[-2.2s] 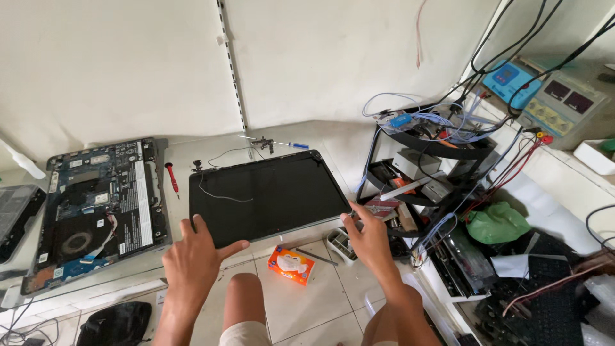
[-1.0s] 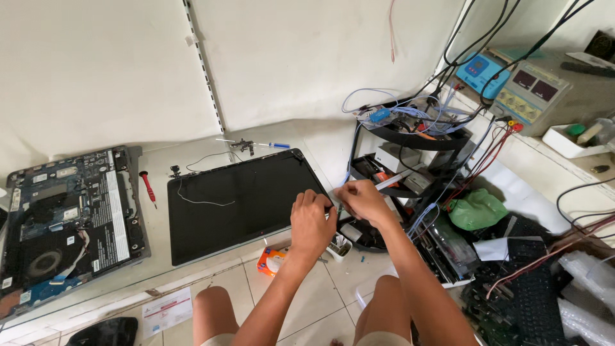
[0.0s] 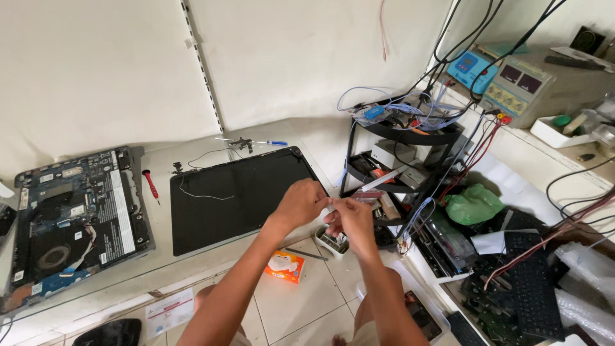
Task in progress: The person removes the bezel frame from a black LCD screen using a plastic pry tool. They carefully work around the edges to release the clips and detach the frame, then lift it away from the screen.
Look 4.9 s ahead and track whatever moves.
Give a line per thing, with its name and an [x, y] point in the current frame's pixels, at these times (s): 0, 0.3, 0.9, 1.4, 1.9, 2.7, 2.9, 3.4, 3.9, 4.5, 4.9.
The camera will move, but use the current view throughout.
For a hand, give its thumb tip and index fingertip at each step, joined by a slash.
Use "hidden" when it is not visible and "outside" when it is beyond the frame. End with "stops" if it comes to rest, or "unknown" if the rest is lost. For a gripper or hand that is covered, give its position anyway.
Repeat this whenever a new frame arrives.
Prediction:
grey triangular plastic pry tool: [331, 204] [316, 215] [298, 222] [300, 218] [276, 233] [275, 231] [293, 225] hidden hidden hidden hidden
left hand: [329, 200]/[322, 200] [333, 199]/[325, 200] [327, 197]/[323, 197] [294, 211]/[294, 208] [299, 209]/[294, 204] [265, 223]/[261, 220] [266, 225]/[262, 220] [266, 226]/[266, 221] [255, 228]/[252, 226] [243, 232]/[240, 232] [224, 242]/[221, 241]
right hand: [331, 204]/[327, 211] [320, 211]/[314, 221] [301, 221]/[295, 227] [303, 216]/[296, 227] [281, 224]/[272, 237] [283, 231]/[276, 243] [294, 225]/[291, 231] [280, 223]/[280, 216] [278, 216]/[279, 214] [258, 233]/[258, 225] [249, 233]/[251, 228]

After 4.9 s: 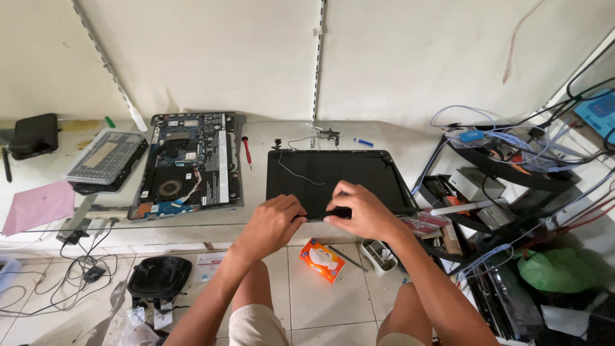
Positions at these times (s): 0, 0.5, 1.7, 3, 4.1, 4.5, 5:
black LCD screen assembly: [338, 184] [335, 184] [329, 184] [330, 186] [316, 130] [327, 114] [346, 98]
black plastic bezel frame: [339, 184] [336, 184] [330, 184] [330, 186] [316, 130] [327, 114] [346, 98]
left hand: [304, 219]/[301, 217] [291, 223]/[288, 218] [276, 222]/[269, 221] [275, 222]/[267, 224] [265, 94]/[264, 78] [281, 48]/[288, 28] [302, 26]/[310, 8]
right hand: [327, 217]/[330, 214] [316, 218]/[318, 214] [289, 223]/[292, 220] [420, 184]/[409, 170] [360, 199]/[359, 202] [378, 145]/[384, 148] [374, 150]/[371, 159]

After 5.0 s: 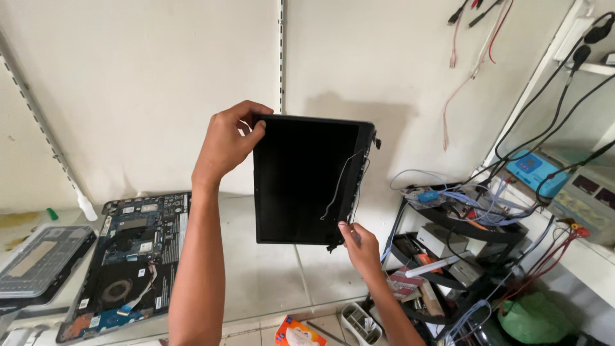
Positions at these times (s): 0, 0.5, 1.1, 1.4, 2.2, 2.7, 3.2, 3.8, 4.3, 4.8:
black LCD screen assembly: [309, 181] [300, 176] [296, 180] [300, 179] [300, 183] stops
black plastic bezel frame: [309, 181] [300, 176] [296, 180] [300, 179] [300, 183] [300, 183] [301, 183] [302, 186] stops
grey triangular plastic pry tool: hidden [369, 228] [306, 90] [309, 96] [294, 103] [287, 103] [286, 103] [292, 107] [305, 109] [327, 112]
left hand: [263, 126]/[270, 111] [260, 114]/[265, 111] [259, 117]/[261, 112] [261, 115]/[263, 110] [263, 119]/[263, 116] [264, 121]/[263, 118] [270, 123]/[265, 118] [272, 123]/[268, 120] [291, 131]/[287, 121] [291, 128]/[284, 123]
right hand: [342, 224]/[340, 232] [371, 218]/[364, 221] [299, 94]/[297, 87] [303, 105]/[300, 96] [294, 101]/[292, 109] [283, 104]/[287, 111] [282, 108]/[293, 114] [286, 110]/[298, 115] [300, 112]/[310, 118] [323, 116]/[331, 121]

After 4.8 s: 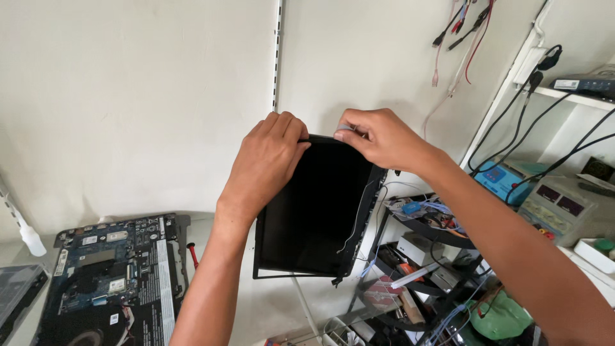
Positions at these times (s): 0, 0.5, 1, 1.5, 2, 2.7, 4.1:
black LCD screen assembly: [315, 210] [319, 211] [319, 211] [327, 208] [332, 208] [339, 211] [343, 211]
black plastic bezel frame: [313, 211] [317, 212] [317, 213] [324, 211] [330, 210] [334, 217] [337, 215]
grey triangular plastic pry tool: [344, 130] [350, 132] [353, 137] [377, 136] [386, 134] [410, 139] [429, 145]
left hand: [305, 146]/[298, 140] [322, 151]/[317, 143] [323, 149]/[317, 150] [324, 151]/[319, 150] [353, 150]/[351, 147] [357, 149]/[356, 148] [380, 152]/[379, 148]
right hand: [339, 134]/[348, 139] [343, 135]/[356, 141] [348, 142]/[359, 145] [370, 141]/[382, 144] [371, 138]/[380, 144] [393, 142]/[395, 149] [408, 142]/[412, 160]

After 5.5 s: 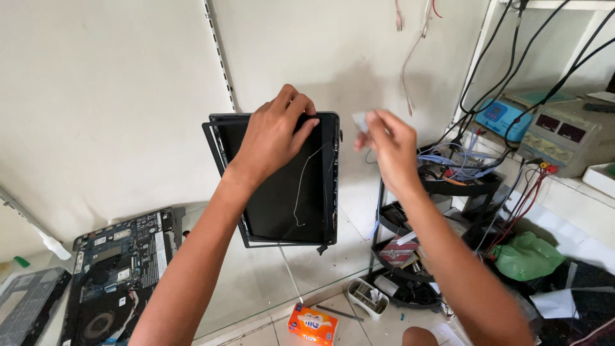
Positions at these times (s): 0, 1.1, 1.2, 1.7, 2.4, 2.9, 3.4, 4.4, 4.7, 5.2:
black LCD screen assembly: [281, 180] [256, 187] [254, 188] [254, 188] [254, 186] [253, 187] [254, 190] [254, 207] [254, 212] [273, 210]
black plastic bezel frame: [277, 184] [256, 187] [254, 188] [254, 188] [254, 186] [253, 187] [254, 190] [287, 202] [277, 209] [298, 206]
grey triangular plastic pry tool: [361, 121] [329, 231] stops
left hand: [312, 121]/[309, 114] [289, 123]/[285, 116] [288, 123]/[285, 116] [288, 121]/[283, 114] [285, 119]/[285, 111] [278, 116]/[291, 116] [286, 116]/[292, 126] [254, 121]/[265, 120] [255, 123]/[258, 122] [264, 119]/[264, 122]
right hand: [363, 122]/[352, 121] [334, 162]/[326, 155] [337, 136]/[327, 137] [322, 126]/[322, 135] [300, 128]/[311, 116] [295, 125]/[314, 120] [294, 123]/[313, 121] [255, 115]/[263, 114] [248, 122]/[254, 117] [326, 211]/[322, 203]

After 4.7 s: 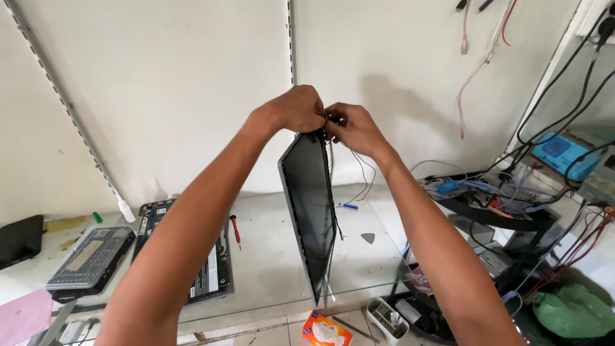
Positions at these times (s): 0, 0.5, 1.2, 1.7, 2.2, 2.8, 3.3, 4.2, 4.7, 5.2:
black LCD screen assembly: [308, 205] [323, 206] [330, 207] [338, 209] [341, 211] [343, 210] [347, 211] [340, 211] stops
black plastic bezel frame: [330, 205] [347, 206] [372, 204] [381, 204] [386, 203] [391, 202] [396, 203] [394, 202] [391, 199] [398, 204]
grey triangular plastic pry tool: [368, 237] [368, 237] [364, 206] hidden hidden hidden hidden hidden hidden [356, 200]
left hand: [322, 124]/[324, 124] [328, 122]/[328, 125] [342, 118]/[341, 125] [353, 122]/[351, 123] [355, 121]/[356, 120] [347, 121]/[357, 119] [355, 120]/[362, 118] [363, 118]/[354, 114] stops
right hand: [318, 122]/[321, 119] [368, 217]/[365, 209] [357, 213]/[359, 203] [360, 134]/[359, 139] [362, 133]/[357, 144] [357, 150]/[365, 167] [362, 145]/[370, 161] [352, 163]/[359, 179] [348, 175]/[355, 185] [358, 199]/[354, 210]

